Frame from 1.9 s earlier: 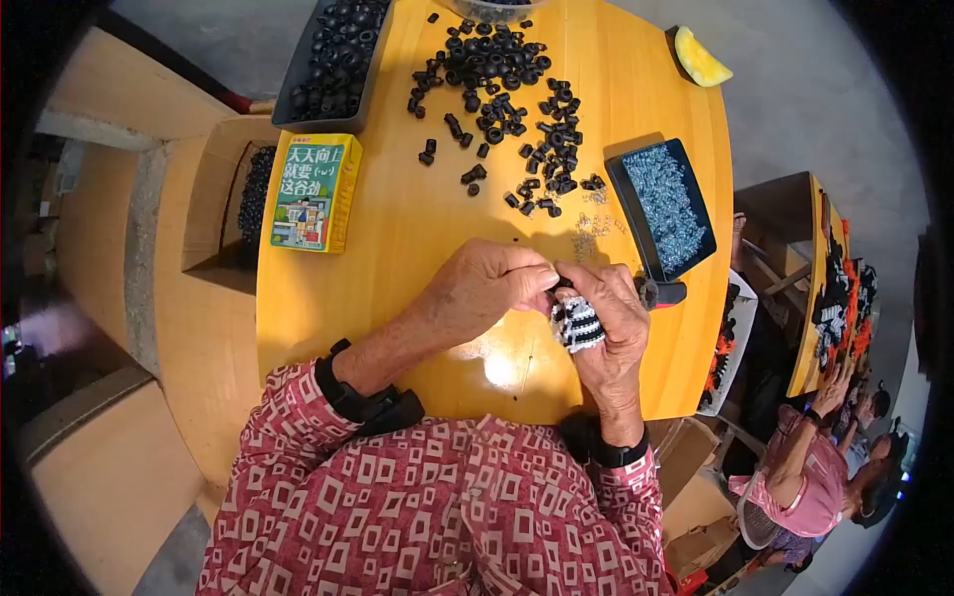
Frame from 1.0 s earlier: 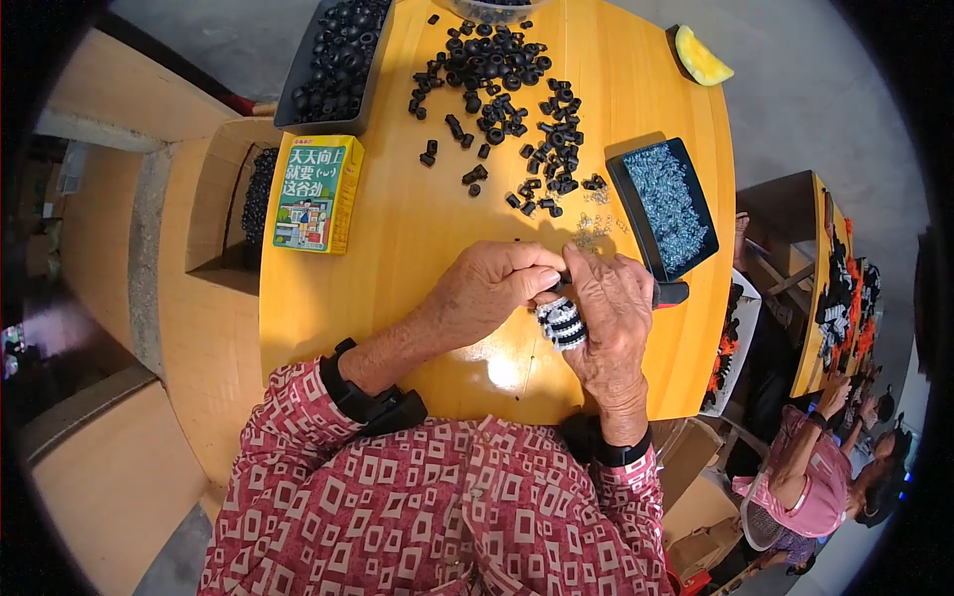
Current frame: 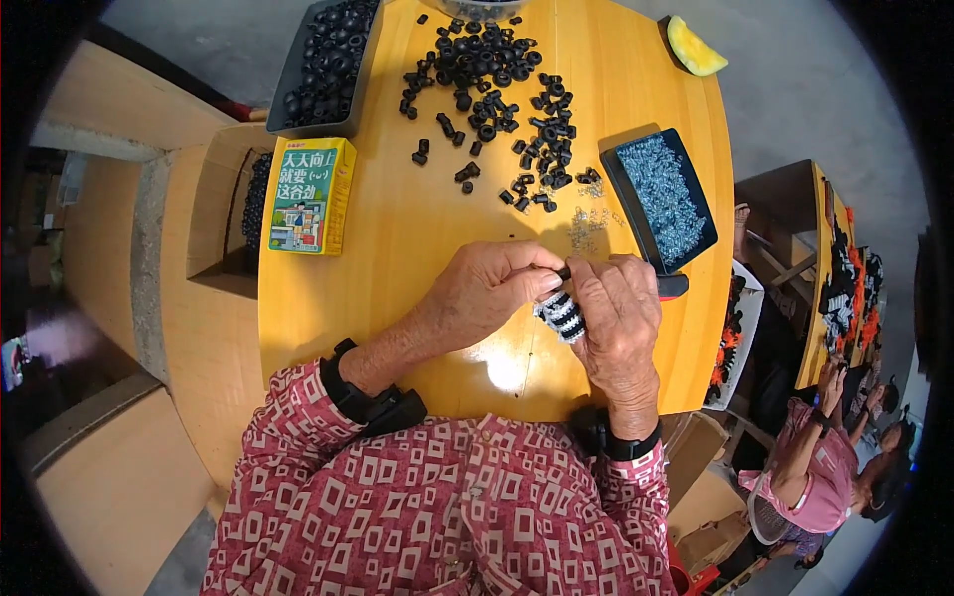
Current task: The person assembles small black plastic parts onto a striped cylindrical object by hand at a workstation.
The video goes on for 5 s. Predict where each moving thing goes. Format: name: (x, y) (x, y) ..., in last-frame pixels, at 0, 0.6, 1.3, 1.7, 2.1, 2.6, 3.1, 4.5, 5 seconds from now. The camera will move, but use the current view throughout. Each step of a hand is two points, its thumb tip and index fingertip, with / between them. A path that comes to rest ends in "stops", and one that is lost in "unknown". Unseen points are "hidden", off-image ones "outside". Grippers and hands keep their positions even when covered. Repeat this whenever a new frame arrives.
black plastic wheel: (563, 273) (564, 278) (561, 283) (563, 291) (564, 286) (556, 292) (562, 281) (212, 177) hidden
left hand: (549, 281)/(556, 277) (545, 286)/(545, 286) (543, 295)/(547, 286) (547, 288)/(551, 286) (541, 290)/(545, 286) (548, 263)/(560, 258) (543, 245)/(559, 245) (205, 185)/(206, 162) (242, 190)/(250, 163)
right hand: (580, 299)/(581, 257) (575, 299)/(574, 268) (574, 304)/(573, 277) (573, 303)/(579, 283) (575, 300)/(579, 284) (563, 302)/(573, 285) (552, 283)/(572, 276) (601, 304)/(612, 280) (610, 310)/(620, 288)

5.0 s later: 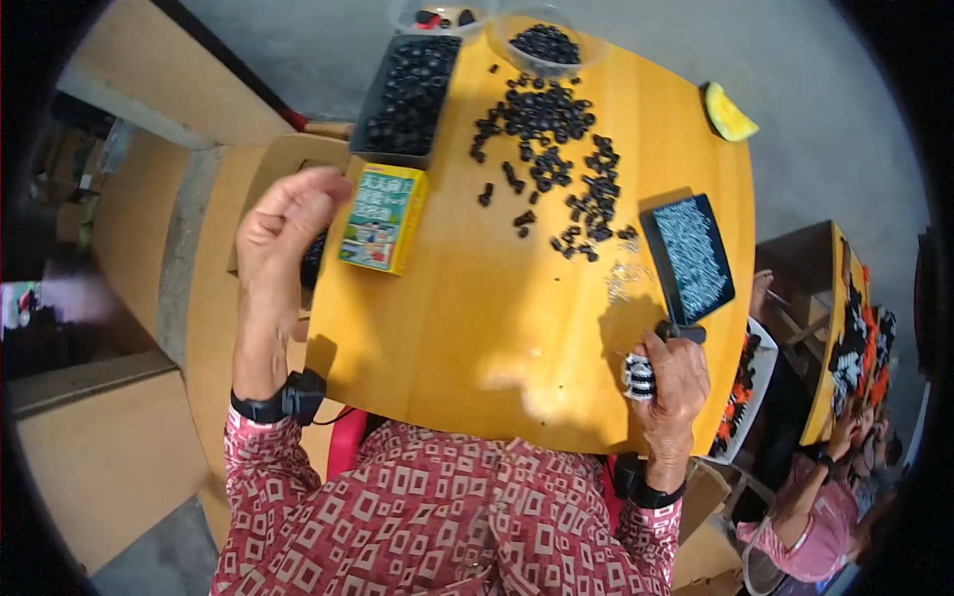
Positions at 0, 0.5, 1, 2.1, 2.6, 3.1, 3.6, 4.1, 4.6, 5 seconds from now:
black plastic ring: hidden hidden hidden hidden (624, 316) (609, 328) (608, 324) (605, 323) (603, 326) (586, 275)
left hand: (326, 199)/(336, 176) (567, 297)/(571, 281) (583, 256)/(593, 241) (525, 166)/(536, 157) (618, 315)/(623, 308) (603, 318)/(605, 325) (601, 324)/(608, 312) (594, 321)/(606, 305) (594, 323)/(603, 314) (587, 286)/(594, 275)
right hand: (639, 354)/(651, 335) (679, 373)/(691, 355) (650, 382)/(664, 356) (604, 373)/(612, 353) (612, 346)/(633, 322) (604, 342)/(620, 325) (607, 343)/(622, 316) (605, 343)/(619, 317) (609, 349)/(617, 321) (655, 326)/(674, 301)

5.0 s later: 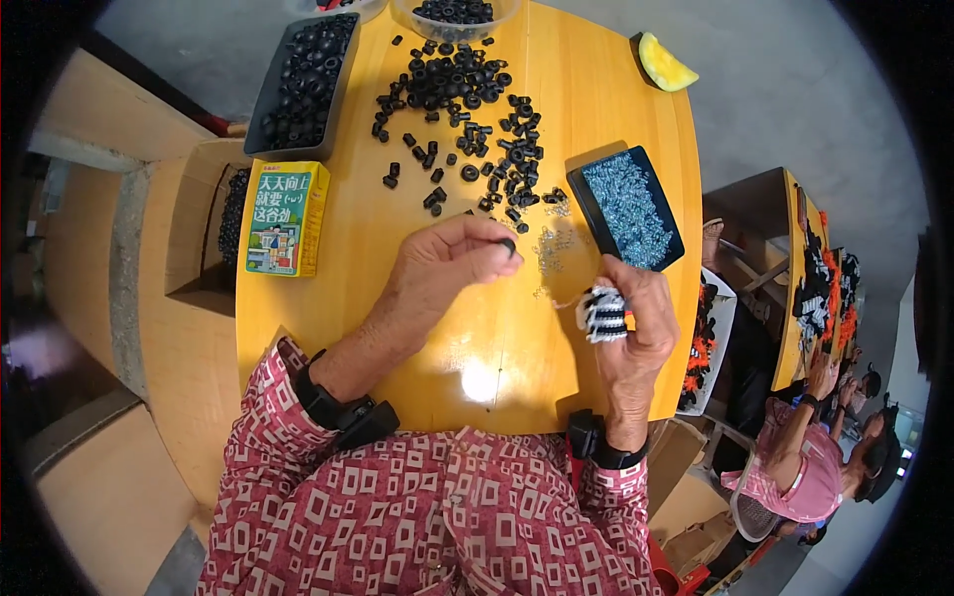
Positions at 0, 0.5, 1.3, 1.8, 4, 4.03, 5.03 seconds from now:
black plastic ring: (505, 247) (472, 208) (519, 259) (533, 280) (523, 250) (521, 248) (524, 265)
small black plastic cylinder: hidden hidden hidden hidden (561, 261) (558, 269) (533, 285)
left hand: (508, 259)/(516, 245) (468, 212)/(474, 197) (512, 257)/(522, 246) (525, 286)/(535, 270) (521, 268)/(534, 248) (519, 266)/(530, 246) (518, 280)/(524, 259)
right hand: (593, 293)/(610, 264) (579, 293)/(578, 253) (561, 305)/(565, 282) (553, 310)/(556, 282) (555, 276)/(574, 262) (553, 282)/(570, 266) (536, 303)/(541, 276)

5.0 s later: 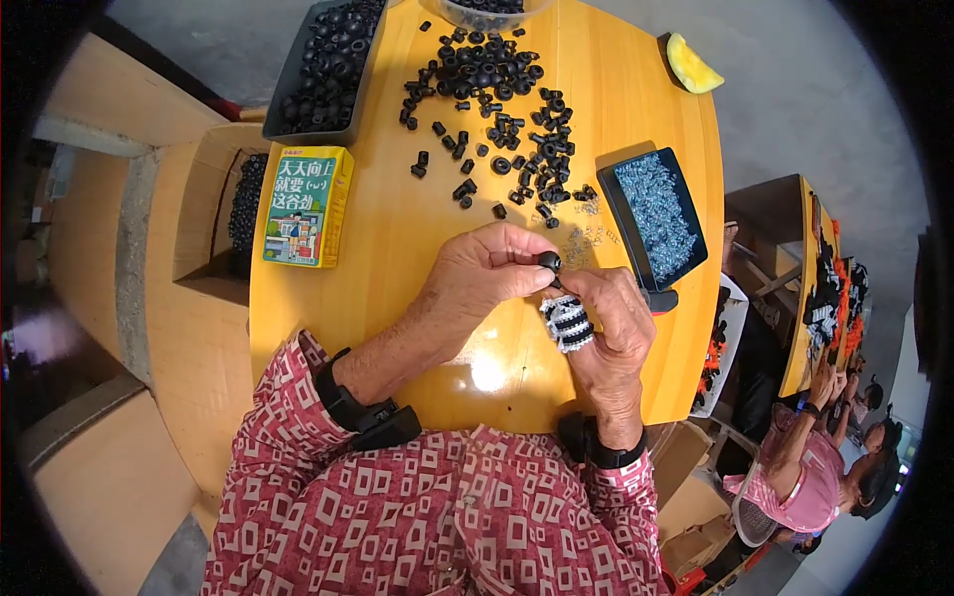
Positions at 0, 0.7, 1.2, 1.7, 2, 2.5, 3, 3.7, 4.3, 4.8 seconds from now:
black plastic ring: (549, 262) (550, 266) (555, 274) (562, 292) (561, 293) (560, 294) (556, 296) (554, 295) (558, 297) hidden
small black plastic cylinder: (558, 283) (554, 288) (569, 298) (582, 299) (578, 301) (576, 303) (571, 302) hidden hidden hidden
left hand: (543, 277)/(549, 256) (544, 275)/(549, 260) (544, 277)/(555, 264) (552, 293)/(566, 279) (551, 295)/(564, 283) (552, 294)/(564, 282) (551, 299)/(562, 286) (546, 295)/(555, 282) (550, 299)/(559, 287) (549, 298)/(555, 294)
right hand: (559, 301)/(567, 274) (551, 307)/(564, 283) (561, 312)/(578, 294) (576, 316)/(592, 290) (575, 322)/(589, 292) (580, 329)/(590, 293) (591, 338)/(586, 295) (581, 330)/(575, 288) (557, 319)/(572, 284) (546, 322)/(561, 280)

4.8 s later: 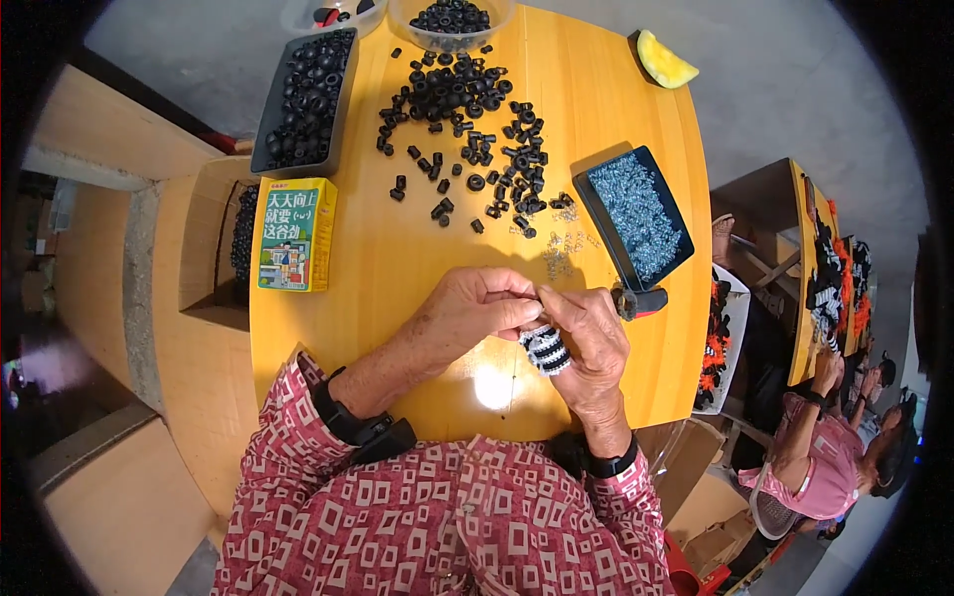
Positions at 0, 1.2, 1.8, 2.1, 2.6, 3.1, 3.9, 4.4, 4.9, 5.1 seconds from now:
left hand: (533, 307)/(541, 303) (533, 299)/(535, 309) (532, 302)/(533, 308) (529, 298)/(531, 298) (532, 296)/(536, 300) (528, 287)/(534, 296) (529, 286)/(543, 287) (532, 297)/(545, 296) stops
right hand: (534, 331)/(543, 289) (544, 317)/(550, 277) (553, 321)/(556, 280) (552, 321)/(552, 285) (548, 309)/(552, 277) (546, 309)/(554, 282) (545, 311)/(550, 266) (543, 314)/(553, 293) (555, 319)/(562, 294) (556, 316)/(560, 292)

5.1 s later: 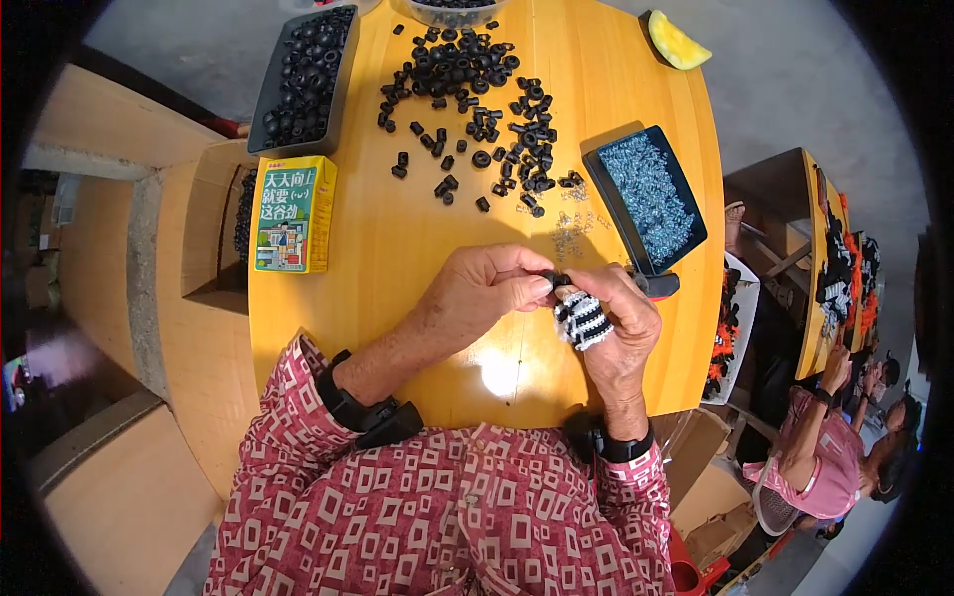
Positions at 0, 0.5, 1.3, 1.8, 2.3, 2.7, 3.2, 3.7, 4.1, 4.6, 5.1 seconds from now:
left hand: (540, 284)/(554, 279) (542, 299)/(552, 284) (548, 302)/(557, 289) (550, 301)/(557, 286) (545, 298)/(556, 283) (548, 293)/(560, 280) (545, 298)/(555, 280) (540, 294)/(553, 275) (539, 291)/(551, 277) (541, 287)/(550, 279) (542, 279)/(552, 276)
right hand: (564, 300)/(568, 275) (567, 305)/(571, 278) (574, 312)/(575, 280) (581, 309)/(584, 281) (577, 317)/(576, 282) (581, 307)/(584, 282) (577, 311)/(575, 280) (564, 301)/(563, 274) (561, 303)/(560, 273) (546, 306)/(554, 266) (556, 300)/(560, 254)

